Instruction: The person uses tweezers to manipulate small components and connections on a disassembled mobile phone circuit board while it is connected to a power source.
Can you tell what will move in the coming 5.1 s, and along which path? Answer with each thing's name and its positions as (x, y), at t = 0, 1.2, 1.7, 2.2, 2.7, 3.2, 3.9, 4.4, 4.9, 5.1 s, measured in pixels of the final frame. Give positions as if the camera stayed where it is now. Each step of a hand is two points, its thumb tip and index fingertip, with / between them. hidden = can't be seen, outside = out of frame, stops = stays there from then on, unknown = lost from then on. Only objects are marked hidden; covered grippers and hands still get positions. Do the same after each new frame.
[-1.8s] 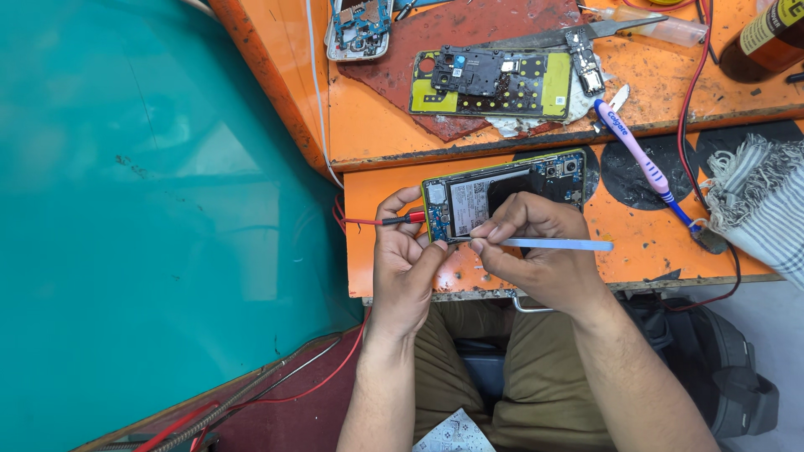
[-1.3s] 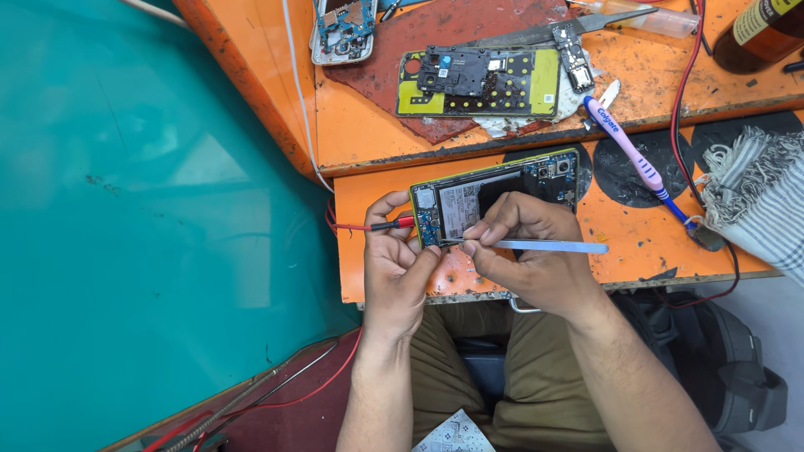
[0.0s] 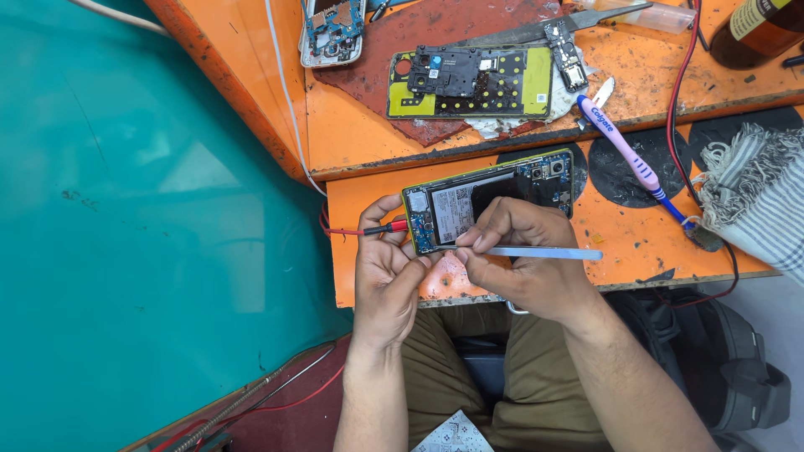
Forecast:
metal tweezers: (519, 251) (507, 259) stops

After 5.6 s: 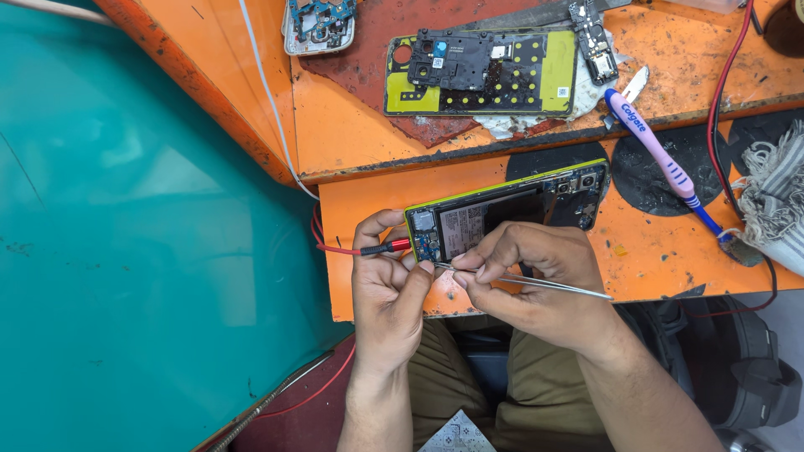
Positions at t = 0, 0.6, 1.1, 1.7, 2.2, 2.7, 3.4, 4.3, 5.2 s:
left hand: (428, 263)/(399, 212) (428, 265)/(399, 214) (429, 265)/(414, 242) (429, 265)/(398, 213) stops

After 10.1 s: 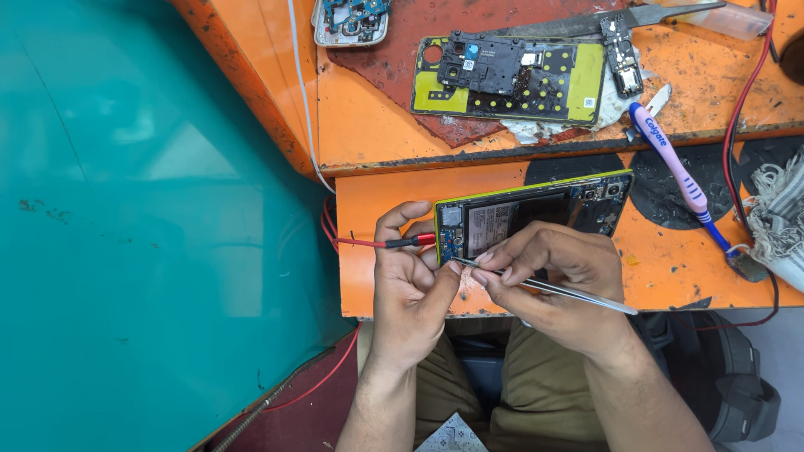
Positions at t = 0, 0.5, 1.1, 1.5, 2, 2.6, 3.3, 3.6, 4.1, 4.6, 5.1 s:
opened yellow-green smartphone: (531, 218) (532, 219) (531, 218) (530, 218) (530, 217) (523, 216) (509, 200) (510, 201) (509, 202) (514, 206) (519, 209)
metal tweezers: (546, 286) (546, 284) (546, 283) (547, 284) (549, 281) (553, 302) (534, 307) (533, 307) (532, 308) (537, 298) (540, 282)
red power cable with plug: (377, 244) (377, 245) (376, 245) (376, 246) (377, 247) (372, 244) (370, 256) (372, 256) (372, 259) stops
left hand: (456, 263)/(422, 204) (457, 265)/(418, 203) (457, 265)/(419, 203) (454, 263)/(422, 205) (456, 265)/(422, 206) (441, 250)/(418, 197) (436, 251)/(409, 195) (439, 252)/(411, 196) (445, 262)/(413, 200) stops
right hand: (487, 278)/(516, 281) (489, 276)/(519, 279) (488, 274)/(520, 279) (487, 275)/(519, 280) (488, 273)/(523, 280) (485, 281)/(511, 282) (474, 284)/(505, 285) (472, 285)/(507, 287) (473, 283)/(508, 290) (475, 281)/(511, 286) (482, 278)/(508, 273)

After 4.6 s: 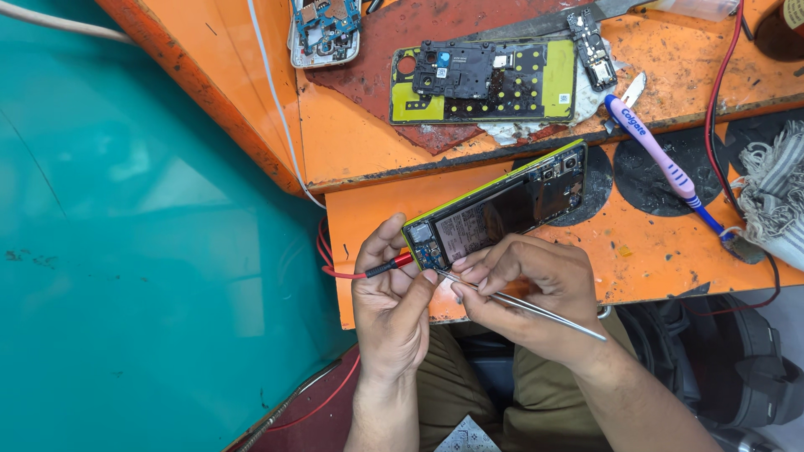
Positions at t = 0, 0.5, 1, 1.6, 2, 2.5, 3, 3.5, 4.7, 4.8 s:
metal tweezers: (521, 304) (525, 287) (530, 285) (528, 285) (526, 282) (534, 286) (535, 290) (535, 291) (538, 268) (536, 266)
red power cable with plug: (359, 276) (360, 279) (360, 279) (359, 280) (358, 280) (363, 291) (363, 296) (361, 297) (358, 264) (363, 262)
left hand: (433, 272)/(397, 220) (434, 276)/(401, 225) (433, 275)/(399, 224) (433, 274)/(397, 223) (431, 275)/(397, 223) (441, 285)/(407, 240) (438, 286)/(409, 246) (435, 286)/(403, 243) (446, 261)/(401, 202) (444, 260)/(401, 202)
right hand: (459, 290)/(494, 293) (468, 286)/(493, 279) (470, 285)/(498, 279) (470, 286)/(499, 284) (470, 286)/(495, 284) (476, 286)/(506, 286) (477, 292)/(505, 290) (475, 290)/(504, 289) (477, 267)/(505, 266) (477, 262)/(505, 261)

